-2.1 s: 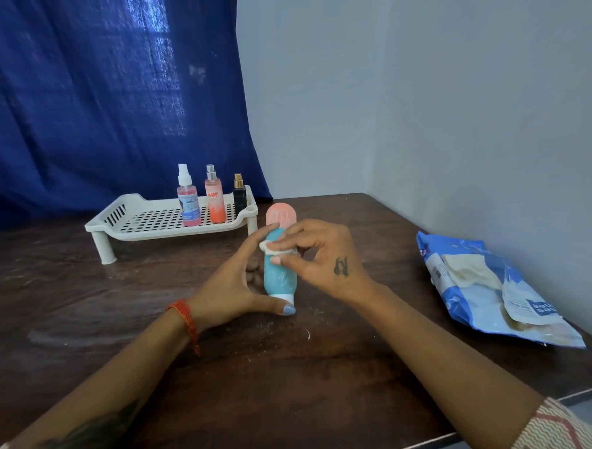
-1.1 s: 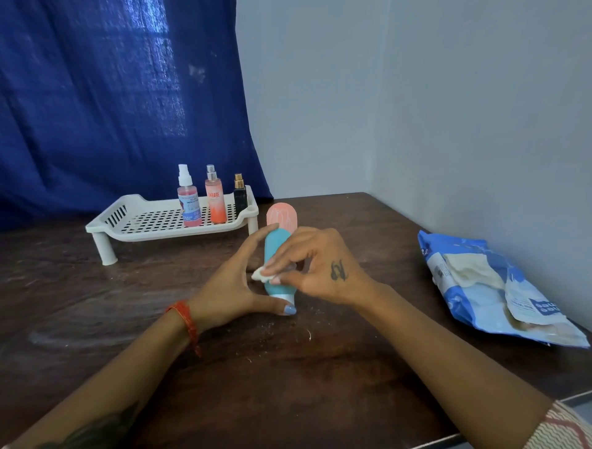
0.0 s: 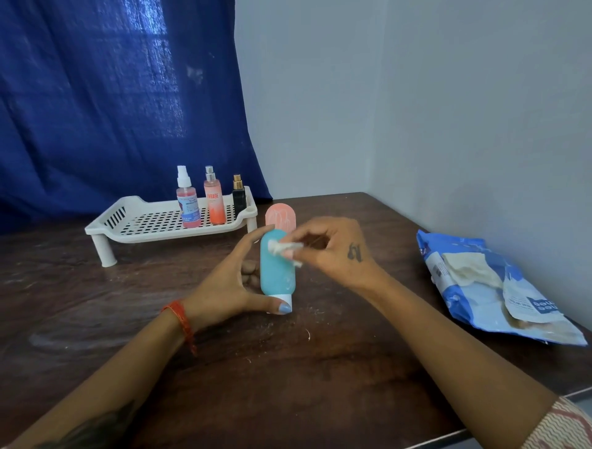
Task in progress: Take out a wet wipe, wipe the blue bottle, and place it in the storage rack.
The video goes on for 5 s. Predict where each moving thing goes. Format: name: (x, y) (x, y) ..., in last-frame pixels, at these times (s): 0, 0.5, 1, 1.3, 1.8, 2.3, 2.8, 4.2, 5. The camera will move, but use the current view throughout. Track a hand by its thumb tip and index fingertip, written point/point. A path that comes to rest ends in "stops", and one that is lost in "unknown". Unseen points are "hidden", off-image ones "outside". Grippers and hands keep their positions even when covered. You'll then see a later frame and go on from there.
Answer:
white wet wipe: (282, 247) (297, 270) (298, 277) (294, 263) (295, 271) (294, 275) (289, 276) (278, 291) (274, 291)
right hand: (282, 248)/(281, 235) (291, 265)/(289, 263) (285, 270)/(289, 267) (284, 259)/(288, 253) (285, 266)/(288, 262) (285, 271)/(288, 268) (280, 271)/(282, 267) (287, 289)/(274, 276) (275, 290)/(267, 277)

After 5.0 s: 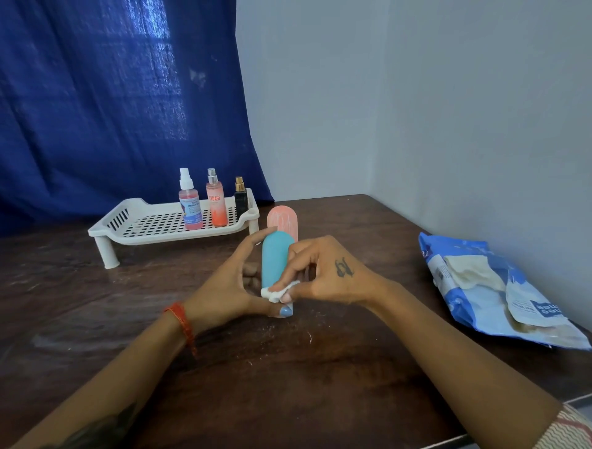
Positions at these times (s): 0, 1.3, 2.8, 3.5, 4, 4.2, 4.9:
white wet wipe: (276, 293) (295, 229) (290, 303) (291, 251) (288, 242) (297, 235) (287, 236)
left hand: (288, 311)/(279, 226) (289, 309)/(281, 217) (285, 306)/(275, 220) (299, 305)/(275, 217) (292, 312)/(284, 223) (285, 309)/(283, 224) (283, 308)/(278, 226)
right hand: (277, 292)/(269, 279) (297, 231)/(300, 228) (294, 305)/(284, 302) (289, 254)/(293, 244) (291, 242)/(281, 217) (299, 233)/(294, 207) (285, 238)/(283, 219)

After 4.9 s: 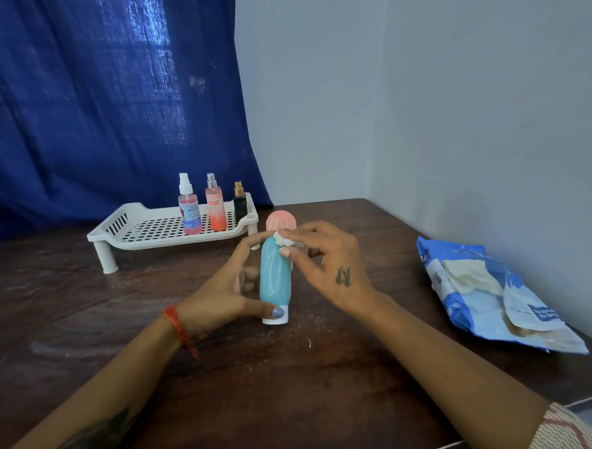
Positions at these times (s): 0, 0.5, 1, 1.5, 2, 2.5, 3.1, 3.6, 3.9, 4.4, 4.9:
white wet wipe: (286, 241) (299, 247) (301, 248) (301, 246) (298, 248) (292, 254) (284, 248) (289, 253) (285, 246) (292, 243) (295, 242)
right hand: (284, 243)/(282, 224) (288, 243)/(289, 231) (290, 245)/(291, 239) (290, 243)/(289, 230) (291, 243)/(285, 234) (287, 252)/(283, 243) (291, 249)/(283, 243) (291, 249)/(283, 243) (285, 247)/(279, 233) (287, 243)/(286, 227) (289, 241)/(289, 226)

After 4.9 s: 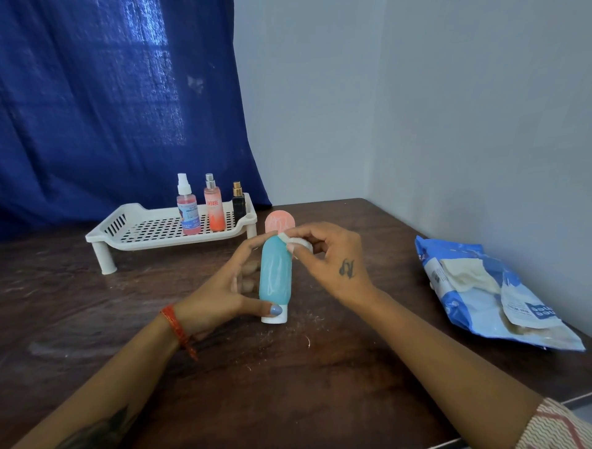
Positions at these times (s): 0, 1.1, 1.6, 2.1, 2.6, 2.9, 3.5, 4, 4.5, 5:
white wet wipe: (294, 242) (295, 254) (296, 255) (295, 259) (297, 258) (289, 274) (288, 275) (287, 284) stops
left hand: (286, 315)/(280, 234) (280, 310)/(276, 232) (279, 310)/(274, 230) (278, 309)/(272, 231) (278, 309)/(273, 230) (281, 311)/(274, 229) (280, 311)/(273, 229) (279, 308)/(273, 230) stops
right hand: (288, 241)/(287, 226) (284, 251)/(283, 242) (285, 252)/(285, 246) (282, 255)/(284, 250) (284, 254)/(285, 252) (284, 273)/(284, 271) (283, 273)/(284, 271) (283, 282)/(284, 279) (280, 284)/(279, 280) (276, 279)/(274, 272)

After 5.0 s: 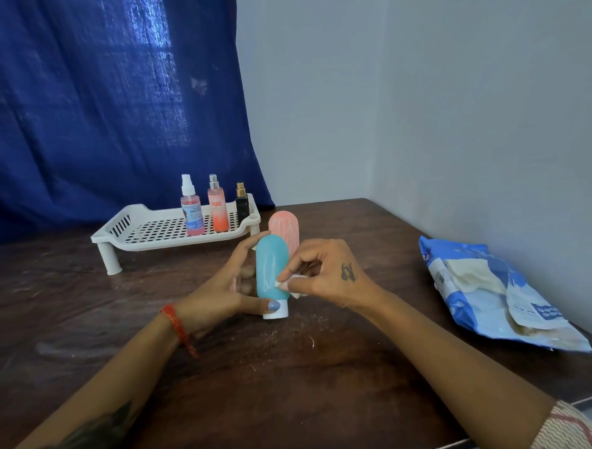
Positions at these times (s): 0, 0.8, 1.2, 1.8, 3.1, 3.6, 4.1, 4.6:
white wet wipe: (289, 284) (295, 278) (295, 262) (294, 253) (267, 254) (266, 251) (272, 251) (275, 251)
right hand: (280, 279)/(278, 272) (287, 272)/(288, 270) (287, 255)/(287, 247) (286, 253)/(285, 242) (275, 263)/(265, 254) (276, 256)/(267, 249) (280, 258)/(271, 248) (281, 260)/(275, 249)

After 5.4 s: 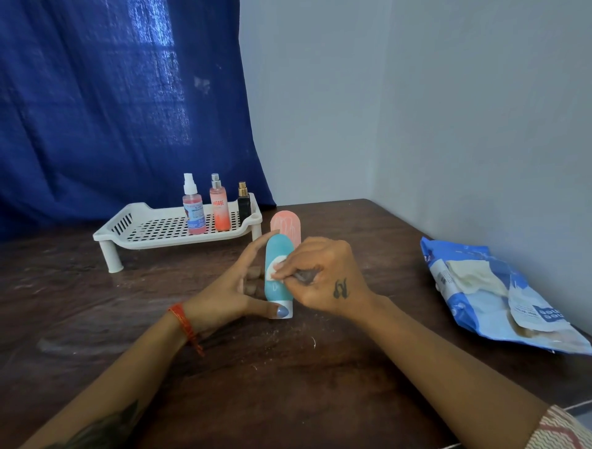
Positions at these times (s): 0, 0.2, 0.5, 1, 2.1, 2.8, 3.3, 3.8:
white wet wipe: (275, 268) (282, 261) (275, 273) (275, 273) (279, 233) (261, 278) (284, 239) (266, 267)
right hand: (280, 271)/(274, 266) (284, 265)/(281, 258) (279, 271)/(275, 268) (279, 275)/(275, 270) (287, 242)/(280, 226) (279, 283)/(262, 280) (293, 258)/(286, 232) (280, 276)/(267, 270)

